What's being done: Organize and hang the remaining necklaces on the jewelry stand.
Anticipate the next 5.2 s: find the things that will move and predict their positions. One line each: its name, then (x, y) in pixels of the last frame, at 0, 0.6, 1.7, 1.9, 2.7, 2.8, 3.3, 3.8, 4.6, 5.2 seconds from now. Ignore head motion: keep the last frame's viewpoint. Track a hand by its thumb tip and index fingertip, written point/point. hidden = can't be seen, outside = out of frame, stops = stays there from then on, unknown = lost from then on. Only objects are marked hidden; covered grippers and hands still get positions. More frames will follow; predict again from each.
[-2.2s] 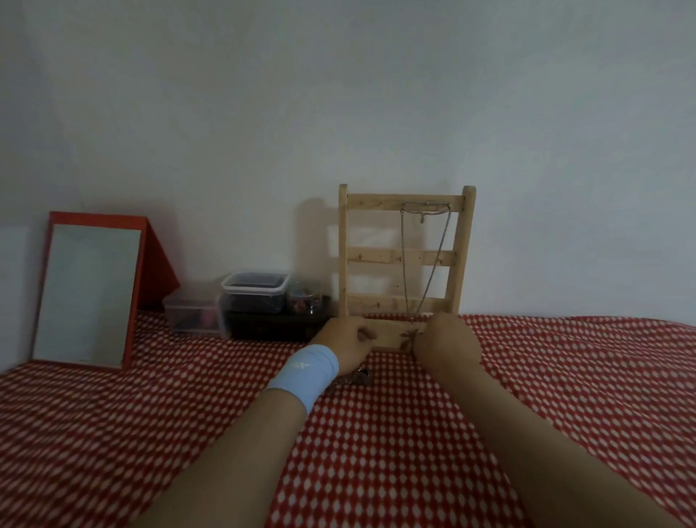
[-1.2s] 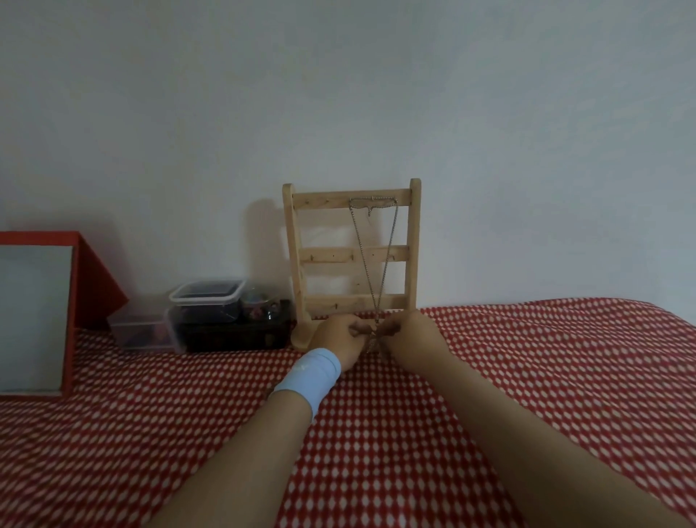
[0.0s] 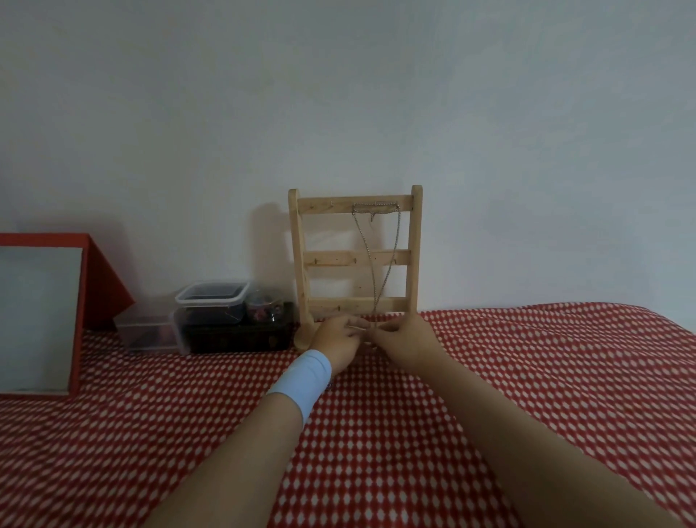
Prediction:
silver necklace with snowflake pendant: (375, 274) (375, 275) (353, 283) stops
silver necklace with ring pendant: hidden hidden (306, 380) (308, 368) (328, 317) (328, 315) (299, 354) (302, 354) (281, 326) (318, 298)
left hand: (361, 331)/(370, 328) (367, 331)/(374, 323) (296, 362)/(298, 369) (282, 348)/(286, 357) (300, 337)/(306, 355) (290, 338)/(289, 359) (262, 335)/(258, 354) (290, 348)/(291, 347) (221, 256)/(231, 258) (322, 266)/(326, 269)
right hand: (371, 331)/(373, 345) (381, 335)/(376, 338) (320, 389)/(323, 384) (322, 381)/(320, 376) (339, 294)/(330, 287) (345, 293)/(336, 289) (335, 357)/(335, 364) (313, 352)/(313, 365) (345, 296)/(353, 306) (314, 259)/(312, 246)

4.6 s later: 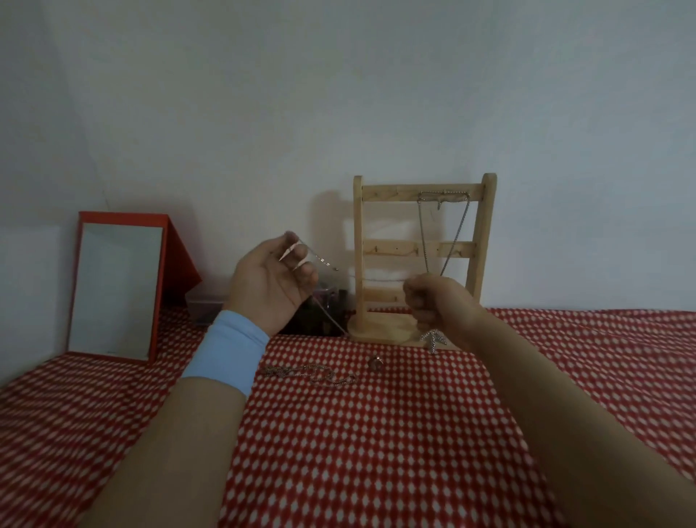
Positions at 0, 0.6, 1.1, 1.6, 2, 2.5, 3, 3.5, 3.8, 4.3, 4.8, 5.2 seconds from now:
silver necklace with ring pendant: (346, 310) (386, 284) (398, 267) (399, 219) (403, 218) (397, 232) (399, 238) (395, 247) stops
long thin chain necklace: (308, 375) (308, 375) (308, 375) (308, 375) (308, 375) (308, 375) (308, 375) (308, 375) (315, 384) (357, 338) (363, 363) (372, 382)
left hand: (292, 238)/(302, 240) (391, 252)/(395, 256) (376, 235)/(367, 252) (365, 189)/(371, 200) (372, 190)/(370, 209) (386, 230)/(390, 238) (387, 277)/(391, 282) (347, 325)/(353, 330) (323, 379)/(322, 377) (351, 320)/(354, 331) (382, 322)/(376, 359) (369, 375)/(381, 364)
right hand: (408, 285)/(417, 296) (382, 245)/(379, 233) (421, 219)/(445, 238) (428, 184)/(423, 198) (435, 186)/(429, 207) (397, 240)/(397, 239) (393, 280)/(391, 279) (356, 324)/(358, 330) (334, 382)/(333, 375) (401, 310)/(386, 326) (412, 307)/(412, 317) (405, 373)/(411, 372)

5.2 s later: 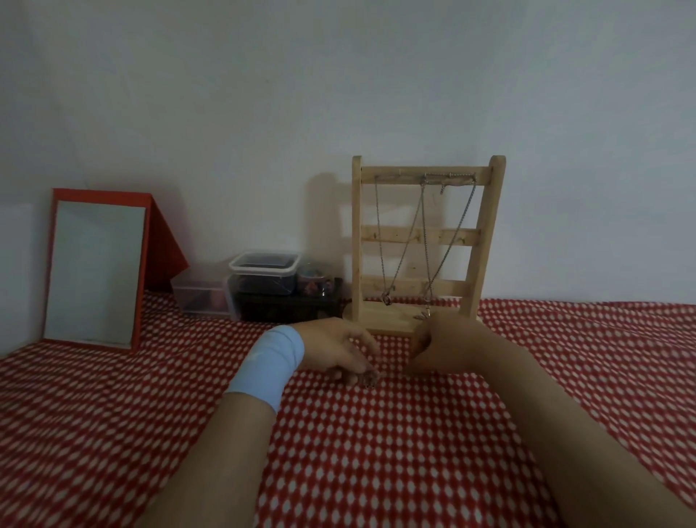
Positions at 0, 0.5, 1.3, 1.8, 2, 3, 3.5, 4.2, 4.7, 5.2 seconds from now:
long thin chain necklace: (372, 378) (375, 380) (385, 320) (389, 325) (384, 322) (388, 304) (369, 304) (369, 305) (360, 294) (361, 282)
left hand: (365, 368)/(378, 356) (377, 368)/(371, 366) (381, 314)/(383, 308) (361, 294)/(369, 306) (350, 281)/(363, 299) (349, 263)/(360, 275) (332, 260)/(323, 273) (337, 242)/(340, 258) (307, 226)/(305, 247) (277, 237)/(287, 236)
right hand: (403, 365)/(408, 364) (375, 377)/(376, 373) (385, 317)/(377, 306) (382, 317)/(383, 320) (382, 310)/(384, 325) (404, 325)/(384, 313) (392, 302)/(391, 316) (375, 299)/(383, 321) (396, 299)/(386, 311) (446, 271)/(448, 283)

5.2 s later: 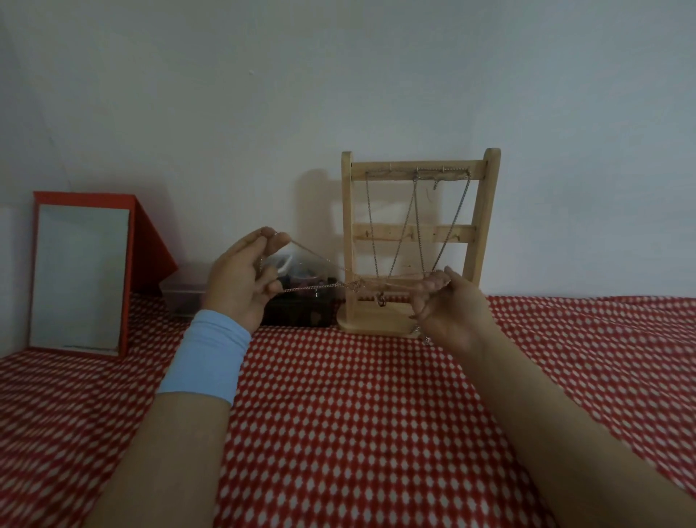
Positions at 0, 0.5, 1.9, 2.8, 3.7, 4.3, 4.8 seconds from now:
long thin chain necklace: (350, 284) (319, 327) (347, 320) (357, 320) (367, 314) (367, 313) (364, 323)
left hand: (265, 238)/(275, 237) (246, 262)/(241, 281) (345, 317)/(348, 318) (354, 324)/(356, 308) (349, 297)/(353, 308) (358, 292)/(364, 297) (355, 282)/(366, 294)
right hand: (441, 269)/(443, 282) (414, 329)/(434, 332) (356, 313)/(349, 322) (369, 288)/(365, 311) (366, 286)/(364, 298) (371, 282)/(365, 280) (362, 285)/(361, 316)

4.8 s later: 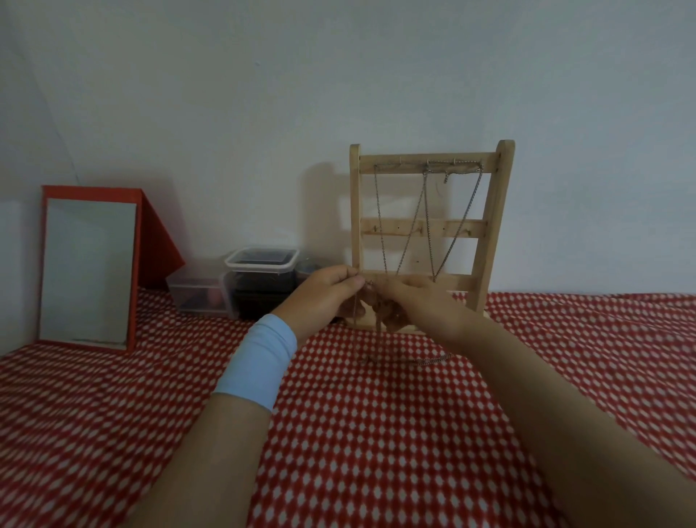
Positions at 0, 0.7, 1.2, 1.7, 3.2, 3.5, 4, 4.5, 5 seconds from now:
long thin chain necklace: (372, 319) (379, 317) (373, 302) (341, 292) (359, 322) (351, 314) (361, 312) (366, 330) (375, 319)
left hand: (363, 277)/(375, 290) (370, 284)/(390, 294) (377, 291)/(382, 292) (307, 277)/(318, 278) (355, 318)/(363, 325) (355, 298)/(365, 308) (363, 287)/(369, 290) (365, 307)/(367, 319) (379, 300)/(373, 306)
right hand: (370, 281)/(369, 312) (386, 265)/(401, 293) (396, 253)/(397, 274) (422, 284)/(415, 284) (366, 312)/(366, 325) (368, 302)/(362, 299) (373, 289)/(370, 287) (373, 314)/(371, 317) (376, 297)/(368, 310)

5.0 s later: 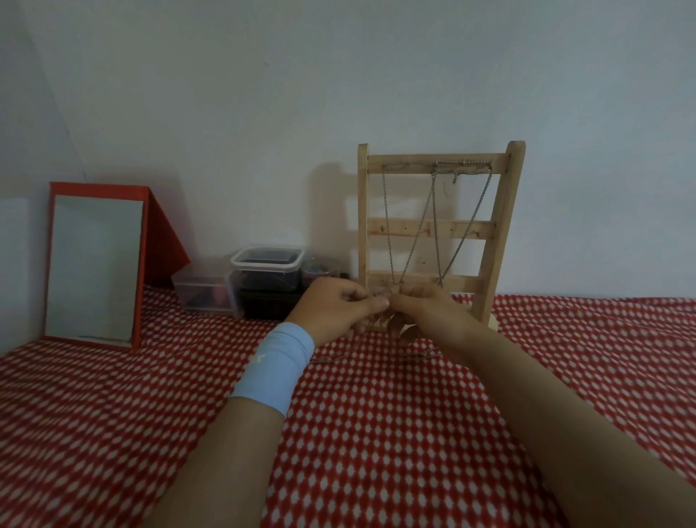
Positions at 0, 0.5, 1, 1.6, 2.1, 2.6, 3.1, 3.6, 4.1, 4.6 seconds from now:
long thin chain necklace: (382, 320) (378, 333) (390, 322) (380, 329) (393, 314) (381, 316) (373, 315) (372, 324) (375, 325) (368, 332)
left hand: (386, 300)/(380, 307) (377, 311)/(377, 328) (381, 300)/(390, 290) (379, 319)/(383, 321) (388, 306)/(387, 285) (372, 302)/(377, 316) (371, 297)/(376, 305) stops
right hand: (383, 297)/(374, 311) (379, 323)/(380, 331) (387, 296)/(385, 317) (378, 325)/(379, 324) (387, 286)/(381, 299) (387, 300)/(387, 318) (383, 300)/(384, 298) (378, 296)/(375, 307) (382, 302)/(377, 316) (375, 305)/(374, 324)

